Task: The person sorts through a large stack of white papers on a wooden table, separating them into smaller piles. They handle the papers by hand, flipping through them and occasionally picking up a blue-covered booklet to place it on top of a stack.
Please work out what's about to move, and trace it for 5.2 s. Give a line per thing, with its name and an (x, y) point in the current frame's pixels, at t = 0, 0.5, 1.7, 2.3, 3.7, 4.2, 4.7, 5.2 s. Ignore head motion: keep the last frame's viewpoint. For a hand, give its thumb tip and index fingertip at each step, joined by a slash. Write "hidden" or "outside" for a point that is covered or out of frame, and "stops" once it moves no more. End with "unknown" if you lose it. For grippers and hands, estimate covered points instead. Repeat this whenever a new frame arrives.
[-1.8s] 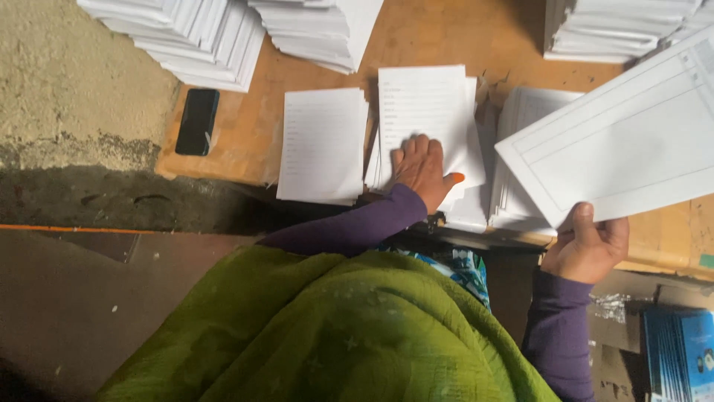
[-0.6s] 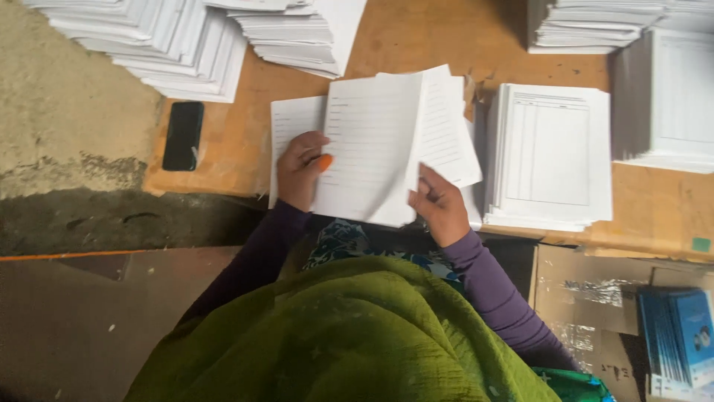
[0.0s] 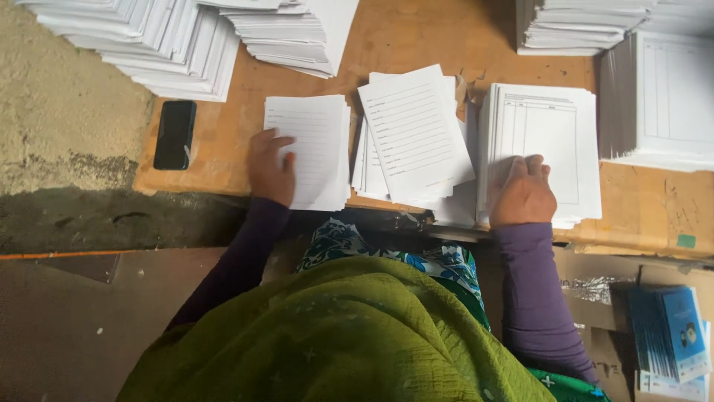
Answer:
folded white sheets with lined front: (415, 132) (415, 132) (415, 132) (415, 132) (414, 131) (407, 129) (364, 125) (394, 147)
white sheets with printed table: (547, 148) (530, 145) (488, 228) (622, 167) (517, 239) (586, 223) (469, 132) hidden
left hand: (292, 152)/(293, 143) (464, 179)/(474, 165) (416, 197)/(440, 193) (462, 172)/(434, 150) (417, 166)/(419, 164) (425, 165)/(407, 170) (330, 145)/(354, 131) (349, 154)/(348, 144)
right hand: (500, 187)/(518, 162) (512, 188)/(523, 166) (497, 231)/(500, 190) (589, 210)/(603, 217) (562, 260)/(539, 211) (561, 223)/(573, 231) (487, 178)/(498, 164) (419, 186)/(424, 161)

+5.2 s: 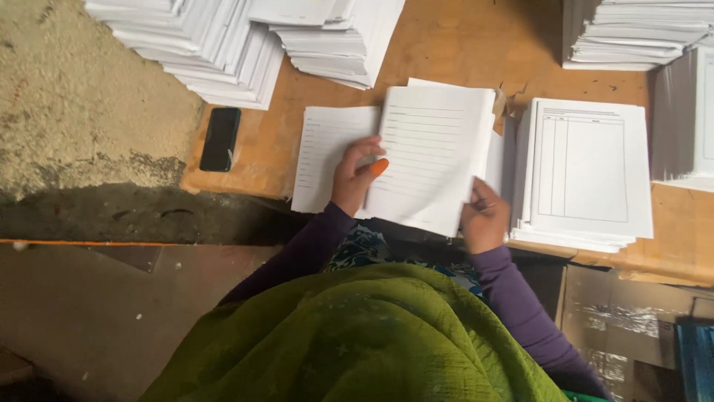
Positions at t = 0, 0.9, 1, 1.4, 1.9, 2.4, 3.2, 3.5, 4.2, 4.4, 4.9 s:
folded white sheets with lined front: (430, 159) (335, 162) stops
folded white sheets with lined front: hidden (438, 140) (438, 140) (438, 140) (438, 140) (438, 140) (438, 140) (438, 140) (438, 140) (444, 152) (399, 144)
white sheets with printed table: (589, 168) (566, 161) (553, 161) (501, 180) (463, 248) (466, 245) (467, 240) (473, 238) (642, 166) (626, 157) (486, 158)
left hand: (385, 164)/(384, 154) (380, 171)/(385, 155) (430, 187)/(438, 174) (460, 191)/(458, 172) (429, 228)/(441, 223) (429, 229)/(442, 222) (417, 220)/(430, 216) (426, 228)/(435, 213) (470, 199)/(447, 186) (455, 183)/(438, 185) (341, 148)/(364, 138)
right hand: (454, 199)/(460, 175) (565, 187)/(582, 175) (560, 197)/(575, 179) (504, 219)/(532, 197) (510, 202)/(497, 191) (510, 199)/(498, 191) (501, 233)/(485, 209) (492, 226)/(490, 208) (610, 224)/(623, 229) (596, 222)/(620, 208) (493, 199)/(507, 184)

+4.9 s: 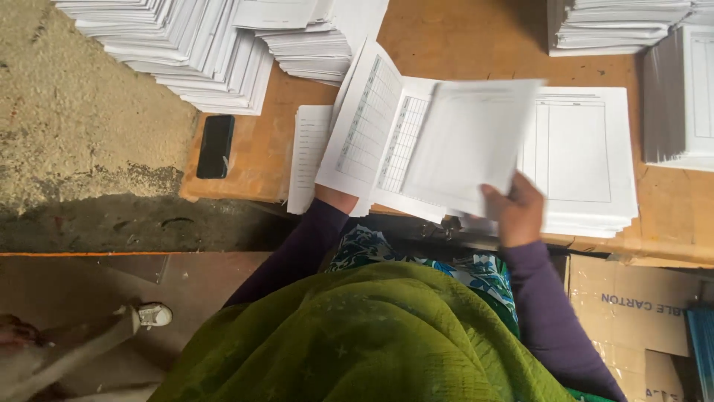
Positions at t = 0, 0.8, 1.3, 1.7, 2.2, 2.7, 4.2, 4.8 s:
folded white sheets with lined front: (385, 136) (335, 148) (321, 159) (321, 159) (321, 159) (321, 159) (321, 159) hidden
folded white sheets with lined front: hidden (393, 139) (393, 139) (393, 139) (393, 139) (393, 139) (382, 129) (352, 143)
white sheets with printed table: (577, 151) (577, 151) (555, 144) (477, 168) (468, 223) (513, 186) (471, 132) hidden
left hand: (330, 144)/(353, 133) (316, 164)/(311, 140) (385, 169)/(387, 149) (442, 185)/(443, 163) (397, 208)/(426, 207) (430, 202)/(431, 182) (348, 142)/(364, 140) (330, 161)/(326, 140)
right hand: (483, 187)/(496, 171) (498, 180)/(522, 159) (535, 180)/(549, 170) (475, 212)/(502, 193) (496, 228)/(479, 191) (516, 207)/(534, 194) (488, 174)/(518, 164) (473, 174)/(482, 157)

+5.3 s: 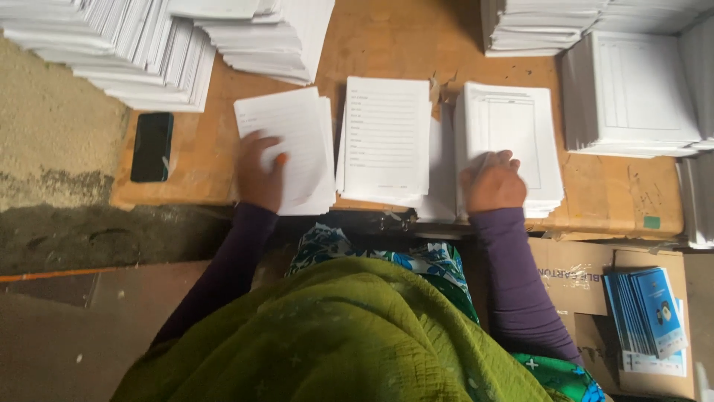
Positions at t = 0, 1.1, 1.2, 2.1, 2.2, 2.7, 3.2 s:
folded white sheets with lined front: (386, 136) (386, 136) (386, 136) (386, 136) (385, 140) (365, 136) (377, 131)
white sheets with printed table: (511, 140) (433, 208) (435, 209) (566, 126) (562, 126) (496, 118) hidden
left hand: (288, 155)/(281, 141) (358, 201)/(393, 191) (361, 199)/(393, 193) (426, 187)/(393, 170) (418, 182)/(395, 173) (317, 144)/(332, 132) (323, 145)/(328, 139)
right hand: (469, 175)/(492, 160) (457, 222)/(442, 179) (459, 217)/(443, 179) (537, 187)/(541, 196) (534, 187)/(541, 196) (494, 172)/(503, 157) (409, 169)/(419, 145)

